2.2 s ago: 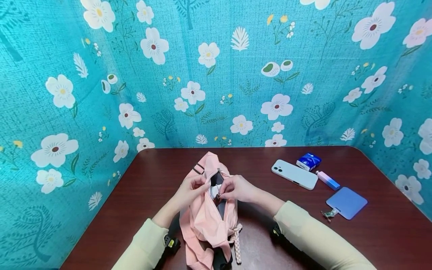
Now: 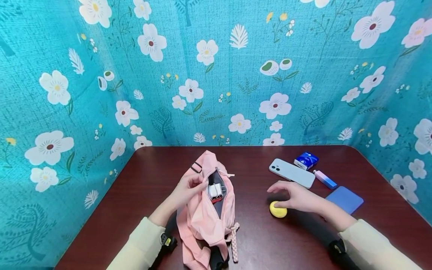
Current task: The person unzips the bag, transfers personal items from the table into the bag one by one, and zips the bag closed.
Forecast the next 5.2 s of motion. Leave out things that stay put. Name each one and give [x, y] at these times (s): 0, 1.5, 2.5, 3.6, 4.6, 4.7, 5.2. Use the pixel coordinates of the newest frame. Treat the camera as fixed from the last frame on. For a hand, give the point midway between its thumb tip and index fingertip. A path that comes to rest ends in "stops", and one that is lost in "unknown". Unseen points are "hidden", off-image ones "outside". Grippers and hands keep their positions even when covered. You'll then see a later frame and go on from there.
round yellow case: [278, 209] [278, 208] [257, 189] [218, 198] [213, 204] stops
right hand: [275, 199] [277, 210] [257, 192] [220, 200] [220, 202] [222, 201] [236, 196]

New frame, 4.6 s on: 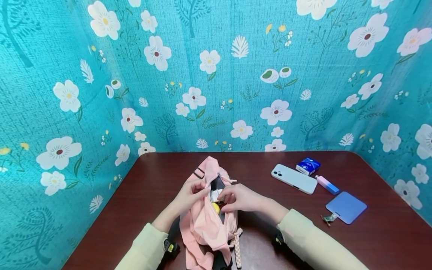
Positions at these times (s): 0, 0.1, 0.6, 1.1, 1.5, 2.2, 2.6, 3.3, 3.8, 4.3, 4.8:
right hand: [223, 206] [224, 205] [239, 200] [253, 197] [263, 191] [280, 183] [289, 178] [293, 178] [295, 178] [294, 177] [292, 175]

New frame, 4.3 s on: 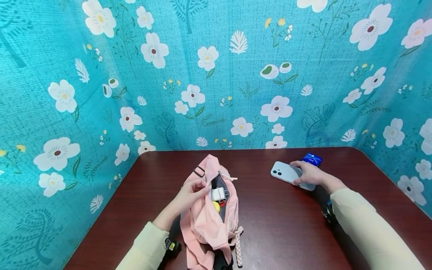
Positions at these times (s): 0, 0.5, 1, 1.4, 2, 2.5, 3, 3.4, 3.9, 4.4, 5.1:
light blue smartphone: [293, 175] [293, 175] [294, 176] [293, 177] [286, 177] [271, 180] [255, 189] [242, 193] [231, 194] [225, 191] [224, 194]
right hand: [295, 174] [294, 172] [293, 168] [293, 169] [289, 168] [275, 169] [259, 177] [246, 181] [236, 182] [227, 183] [226, 187]

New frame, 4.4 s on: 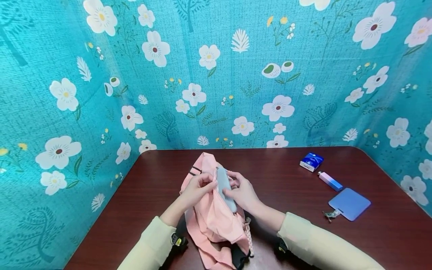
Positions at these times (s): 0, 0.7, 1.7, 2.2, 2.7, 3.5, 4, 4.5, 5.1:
light blue smartphone: [226, 191] [225, 194] [222, 201] stops
left hand: [219, 186] [218, 184] [217, 186] [219, 184] [217, 186] [217, 187] [218, 188] [217, 188] [216, 164]
right hand: [228, 182] [227, 186] [226, 199] [227, 205] [237, 192] [233, 174] stops

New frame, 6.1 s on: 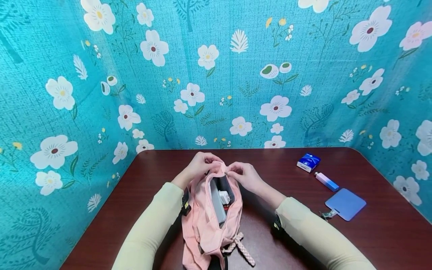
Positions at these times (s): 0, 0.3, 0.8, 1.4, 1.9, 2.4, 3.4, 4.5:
pink waist bag: [213, 211] [213, 211] [213, 210] [226, 207] [224, 206] [220, 206] stops
left hand: [224, 164] [224, 159] [219, 154] [219, 153] [215, 155] [212, 157] stops
right hand: [230, 173] [231, 173] [230, 187] [233, 186] [234, 202] [232, 224] [223, 226] [245, 223]

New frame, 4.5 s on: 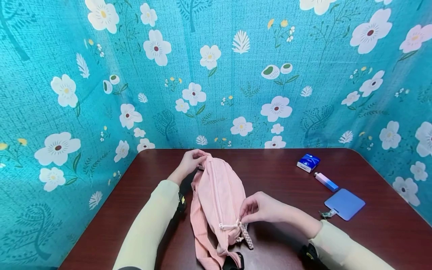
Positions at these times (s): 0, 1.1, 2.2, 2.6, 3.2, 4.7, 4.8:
left hand: [210, 157] [204, 159] [222, 218] [227, 226] [227, 226] [233, 222] [232, 222]
right hand: [245, 221] [242, 223] [241, 219] [239, 219] [239, 219] [236, 202] [236, 203]

